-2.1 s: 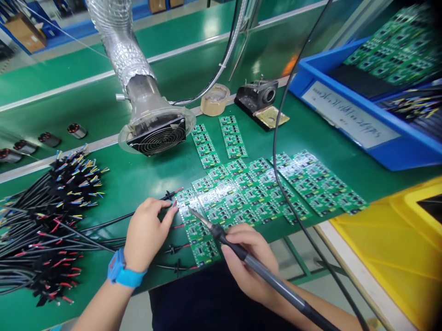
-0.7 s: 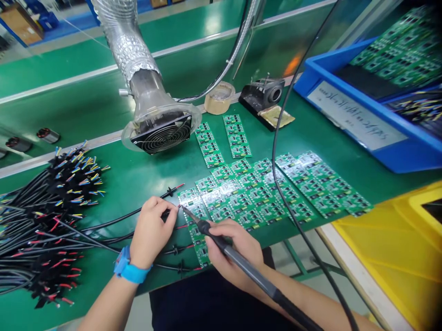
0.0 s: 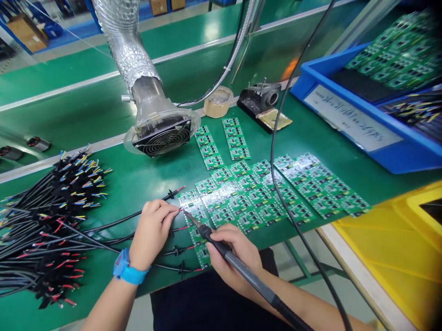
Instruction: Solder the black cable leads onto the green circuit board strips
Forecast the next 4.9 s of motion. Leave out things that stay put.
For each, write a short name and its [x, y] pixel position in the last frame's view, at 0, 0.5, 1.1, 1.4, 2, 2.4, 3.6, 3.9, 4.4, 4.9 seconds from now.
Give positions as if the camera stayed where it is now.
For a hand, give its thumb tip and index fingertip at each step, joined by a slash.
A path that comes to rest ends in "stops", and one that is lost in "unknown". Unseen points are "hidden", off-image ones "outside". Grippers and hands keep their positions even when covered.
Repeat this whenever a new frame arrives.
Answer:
soldering iron: [246, 272] [242, 270] [254, 270] [236, 274] [251, 248] [257, 244] [286, 258] [291, 259] [297, 263] [306, 267]
small bunch of black cables: hidden hidden hidden hidden [52, 192] [29, 189] [29, 193] [151, 210] [150, 213] [153, 210]
left hand: [175, 212]/[180, 211] [176, 212]/[181, 209] [174, 214]/[180, 210] [166, 222]/[173, 216] [50, 194]/[54, 183] [31, 187]/[36, 188] [87, 193]/[87, 166] [176, 226]/[170, 193] [203, 215]/[205, 212] [154, 222]/[156, 204]
right hand: [212, 243]/[212, 238] [210, 243]/[210, 237] [220, 241]/[221, 237] [213, 252]/[212, 249] [236, 241]/[238, 239] [243, 234]/[245, 235] [254, 236]/[264, 233] [254, 235]/[267, 231] [257, 235]/[271, 230] [258, 234]/[272, 231]

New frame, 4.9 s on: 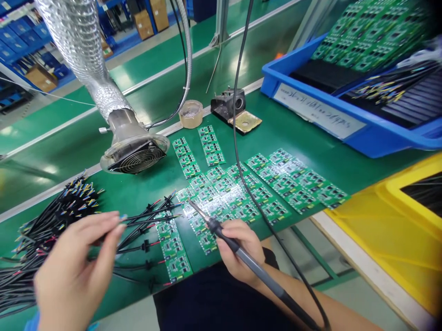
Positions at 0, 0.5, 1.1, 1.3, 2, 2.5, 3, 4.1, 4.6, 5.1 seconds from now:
soldering iron: [253, 266] [264, 262] [268, 265] [267, 265] [268, 270] [270, 260] [266, 262] [262, 258] [262, 261] [260, 257]
black cable with blue and yellow leads: [104, 234] [122, 261] [132, 263] [133, 263] [132, 263] [132, 263] [132, 263] [131, 265] [132, 263] [132, 262]
left hand: [118, 237]/[121, 221] [154, 244]/[156, 242] [180, 267]/[184, 275] [180, 266]/[185, 272] [182, 267]/[184, 273] [181, 268]/[184, 275] [181, 266]/[185, 269] [182, 261]/[186, 268] stops
right hand: [221, 238]/[223, 235] [228, 251]/[225, 250] [229, 265]/[229, 266] [228, 267]/[228, 268] [230, 270]/[227, 269] [232, 263]/[229, 264] [226, 265]/[223, 264] [223, 259]/[221, 259] [226, 261]/[222, 260] [228, 245]/[225, 243]

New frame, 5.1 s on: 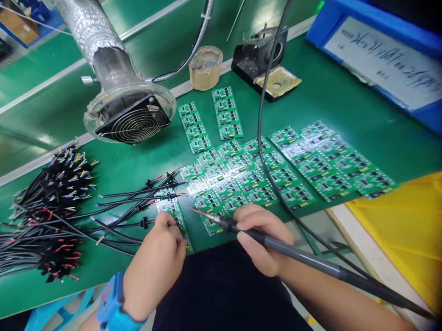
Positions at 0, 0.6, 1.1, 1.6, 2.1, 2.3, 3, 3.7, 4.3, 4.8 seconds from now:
soldering iron: [285, 249] [283, 241] [284, 246] [278, 248] [274, 251] [274, 251] [280, 251] [272, 250] [282, 247] [270, 248]
black cable with blue and yellow leads: [128, 239] [113, 233] hidden hidden hidden hidden hidden hidden hidden hidden
black cable with blue and yellow leads: hidden [127, 213] [119, 221] [115, 229] [118, 230] stops
left hand: [181, 237]/[183, 249] [176, 199]/[179, 191] [151, 217]/[154, 219] [176, 223]/[177, 229] [178, 224]/[178, 230] [178, 225]/[178, 230] [176, 224]/[181, 230] [176, 222]/[177, 230] [175, 223]/[175, 232] [175, 221]/[176, 228]
right hand: [240, 231]/[239, 230] [247, 222]/[249, 217] [242, 227]/[243, 223] [226, 235]/[224, 236] [223, 237]/[222, 237] [225, 239]/[223, 241] [230, 240]/[227, 241] [224, 238]/[220, 238] [233, 233]/[229, 233] [222, 232]/[219, 232]

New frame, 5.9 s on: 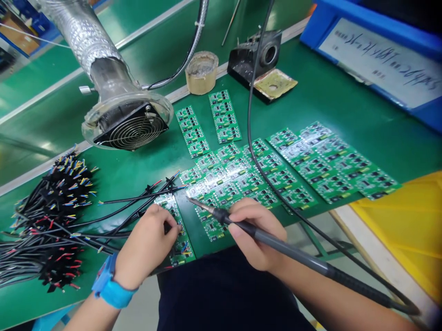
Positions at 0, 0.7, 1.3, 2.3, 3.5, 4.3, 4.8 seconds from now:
soldering iron: [287, 249] [273, 242] [264, 237] [259, 239] [255, 236] [254, 233] [250, 234]
black cable with blue and yellow leads: hidden [130, 202] [116, 223] stops
left hand: [176, 224]/[175, 229] [179, 188]/[180, 185] [172, 212]/[172, 218] [172, 212]/[172, 217] [171, 210]/[171, 213] [168, 211]/[171, 211] [170, 206]/[172, 209]

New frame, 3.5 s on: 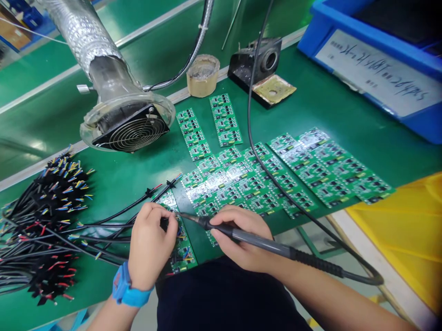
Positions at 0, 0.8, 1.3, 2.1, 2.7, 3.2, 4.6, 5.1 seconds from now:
soldering iron: [261, 243] [261, 239] [256, 240] [275, 223] [276, 221] [261, 222] [249, 219] [245, 217]
black cable with blue and yellow leads: hidden hidden hidden [139, 202] [130, 202] [98, 230] [107, 237] [108, 236]
left hand: [172, 215]/[172, 218] [169, 215]/[172, 216] [171, 211]/[173, 213] [158, 192]/[155, 196] [175, 175]/[174, 177] [158, 193]/[156, 195] [168, 199]/[167, 205] [168, 200]/[167, 205]
right hand: [216, 230]/[213, 226] [215, 227]/[212, 221] [212, 227]/[208, 222] [229, 197]/[232, 192] [230, 193]/[233, 186] [214, 208]/[213, 207] [207, 209]/[206, 206] [205, 208]/[203, 204]

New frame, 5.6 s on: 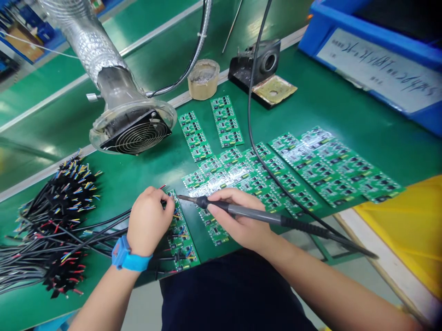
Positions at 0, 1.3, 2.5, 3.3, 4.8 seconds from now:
soldering iron: [254, 214] [239, 217] [250, 212] [242, 211] [253, 203]
black cable with blue and yellow leads: [116, 234] [112, 223] [109, 219] [107, 223] hidden
right hand: [210, 205]/[208, 202] [201, 209]/[197, 200] [208, 200]/[206, 194] [204, 204]/[199, 197] [224, 192]/[229, 180]

